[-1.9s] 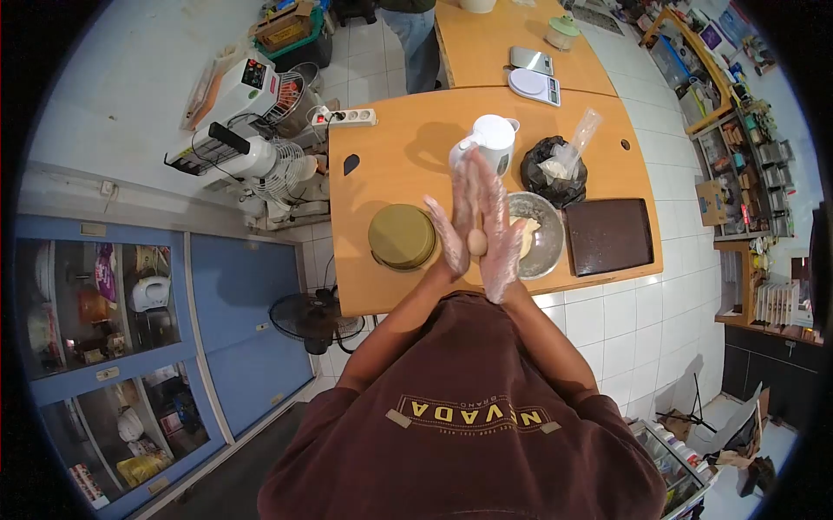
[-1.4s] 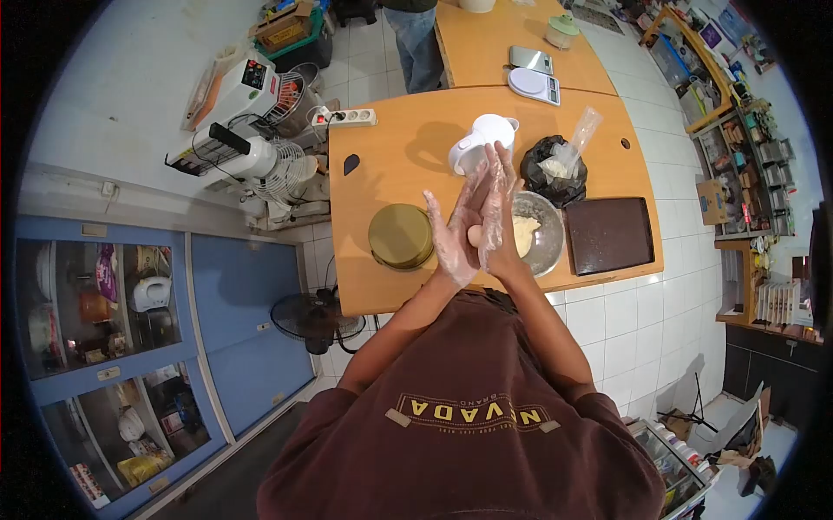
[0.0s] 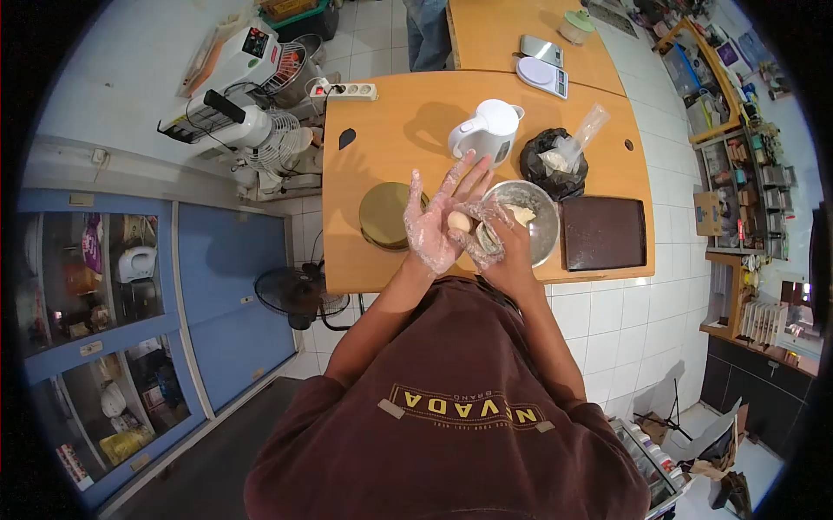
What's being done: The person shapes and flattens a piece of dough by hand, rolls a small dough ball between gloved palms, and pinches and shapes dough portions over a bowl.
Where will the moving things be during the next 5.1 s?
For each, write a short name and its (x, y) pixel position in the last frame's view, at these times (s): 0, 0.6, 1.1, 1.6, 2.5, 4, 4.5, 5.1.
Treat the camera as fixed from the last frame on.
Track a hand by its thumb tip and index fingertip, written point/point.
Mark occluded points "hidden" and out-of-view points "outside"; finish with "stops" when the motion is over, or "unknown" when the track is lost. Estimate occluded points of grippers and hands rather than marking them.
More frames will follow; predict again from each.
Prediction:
small pale dough piece: (459, 222) (456, 222) (459, 219) (454, 214) (446, 210) (454, 207) stops
right hand: (459, 237)/(462, 210) (477, 211)/(496, 176) (457, 218)/(480, 184) (462, 207)/(485, 178) (450, 198)/(482, 165) (458, 195)/(483, 165) (452, 209)/(484, 170) (451, 212)/(492, 166)

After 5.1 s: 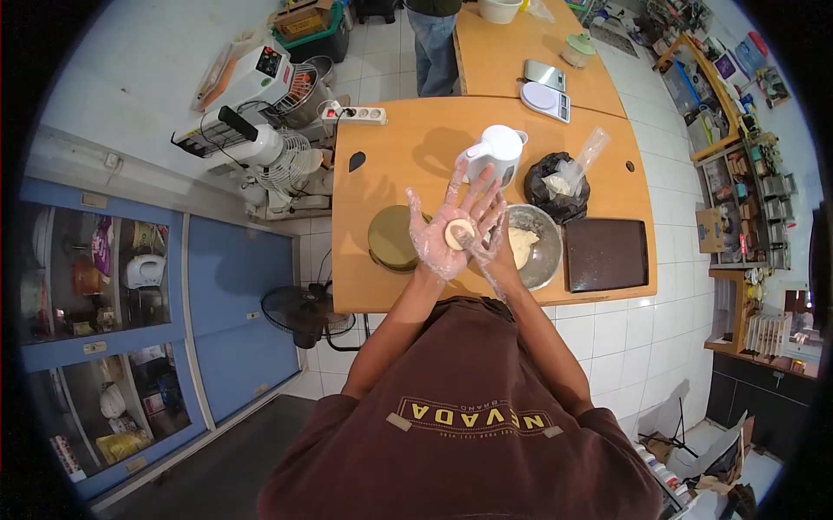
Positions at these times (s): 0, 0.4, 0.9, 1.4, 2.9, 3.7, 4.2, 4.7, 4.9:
right hand: (457, 234)/(496, 190) (467, 241)/(490, 192) (462, 252)/(465, 228) (457, 239)/(509, 201) (465, 226)/(508, 198) (457, 234)/(501, 198) (453, 240)/(506, 204) (462, 254)/(466, 230) (461, 260)/(465, 240)

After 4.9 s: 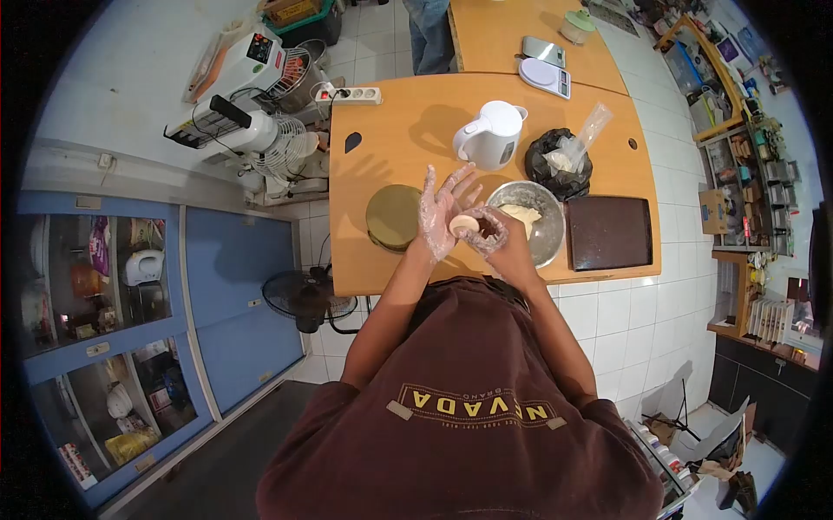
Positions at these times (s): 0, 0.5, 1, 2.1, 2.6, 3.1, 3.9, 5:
small pale dough piece: (463, 226) (486, 210) (494, 215) (552, 205) (565, 197) (569, 200) (563, 209) (563, 210)
left hand: (427, 168)/(471, 167) (473, 218)/(475, 206) (486, 224)/(486, 208) (546, 216)/(544, 199) (561, 207)/(557, 191) (567, 211)/(562, 193) (559, 222)/(552, 204) (562, 227)/(556, 207)
right hand: (461, 238)/(465, 218) (487, 216)/(490, 203) (494, 221)/(500, 200) (553, 209)/(555, 188) (565, 201)/(564, 180) (569, 204)/(568, 181) (565, 213)/(564, 191) (565, 213)/(564, 193)

